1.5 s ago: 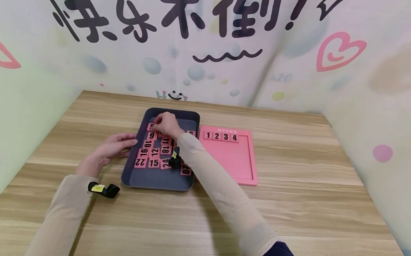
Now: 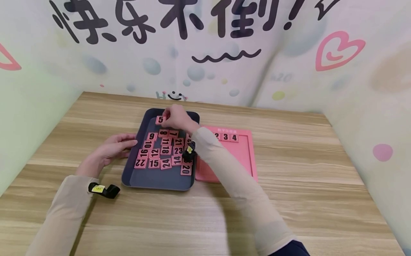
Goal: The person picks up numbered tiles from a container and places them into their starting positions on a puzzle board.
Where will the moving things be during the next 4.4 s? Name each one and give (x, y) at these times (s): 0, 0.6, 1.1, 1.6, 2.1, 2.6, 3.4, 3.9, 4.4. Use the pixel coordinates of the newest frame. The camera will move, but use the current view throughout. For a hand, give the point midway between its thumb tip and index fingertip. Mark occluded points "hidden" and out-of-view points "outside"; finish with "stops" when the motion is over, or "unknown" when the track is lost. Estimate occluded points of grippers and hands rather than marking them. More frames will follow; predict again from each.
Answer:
pink number 5 tile: (161, 120) (184, 122) (217, 129) (239, 135) (245, 138) stops
right hand: (163, 122) (185, 124) (217, 131) (239, 137) (245, 140) (243, 139) (196, 125) (185, 128) (184, 130)

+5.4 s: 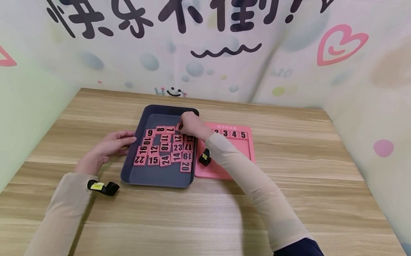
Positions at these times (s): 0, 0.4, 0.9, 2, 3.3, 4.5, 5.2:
pink number 6 tile: (180, 127) (179, 124) (202, 127) (206, 138) hidden hidden (207, 139)
pink number 7 tile: (170, 129) (170, 129) (170, 129) (170, 129) (170, 129) (169, 129) (180, 120)
right hand: (183, 128) (180, 124) (200, 128) (206, 140) (167, 123) (169, 130) (179, 122)

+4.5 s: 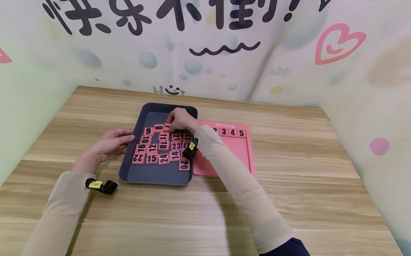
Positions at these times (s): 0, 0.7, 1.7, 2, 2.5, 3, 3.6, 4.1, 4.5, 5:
pink number 7 tile: (168, 127) (179, 119) (216, 147) (217, 149) (216, 147) (215, 140) stops
right hand: (168, 128) (178, 120) (216, 148) (217, 150) (217, 149) (216, 141) (212, 130) (177, 119) (160, 121) (158, 125)

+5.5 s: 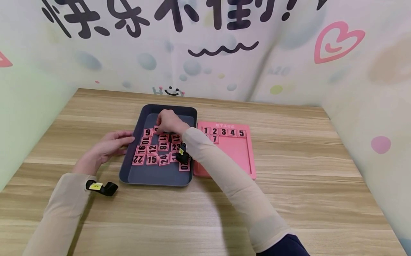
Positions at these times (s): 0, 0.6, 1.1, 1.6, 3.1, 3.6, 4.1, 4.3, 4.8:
pink number 8 tile: (158, 129) (159, 124) (178, 120) (208, 130) (226, 151) (226, 146) (224, 143) (225, 142) (224, 139)
right hand: (156, 130) (159, 127) (176, 123) (207, 132) (228, 152) (229, 148) (225, 144) (225, 143) (226, 140)

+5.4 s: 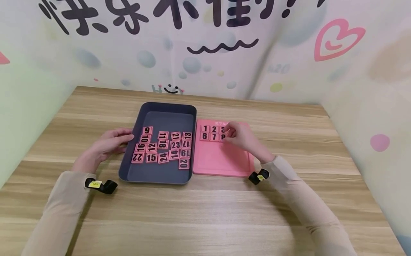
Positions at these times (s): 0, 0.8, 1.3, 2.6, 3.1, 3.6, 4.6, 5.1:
pink number 9 tile: (147, 130) (147, 130) (147, 130) (147, 131) (149, 129) (159, 121) (210, 124) (226, 131)
right hand: (223, 137) (174, 122) (153, 117) (148, 130) (149, 129) (159, 121) (209, 125) (227, 133)

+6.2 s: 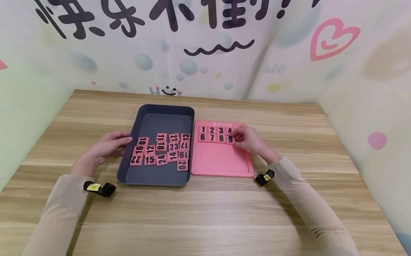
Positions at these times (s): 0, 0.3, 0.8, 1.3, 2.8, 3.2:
right hand: (231, 141) (232, 139) (224, 132) (187, 122) (142, 138) (142, 140)

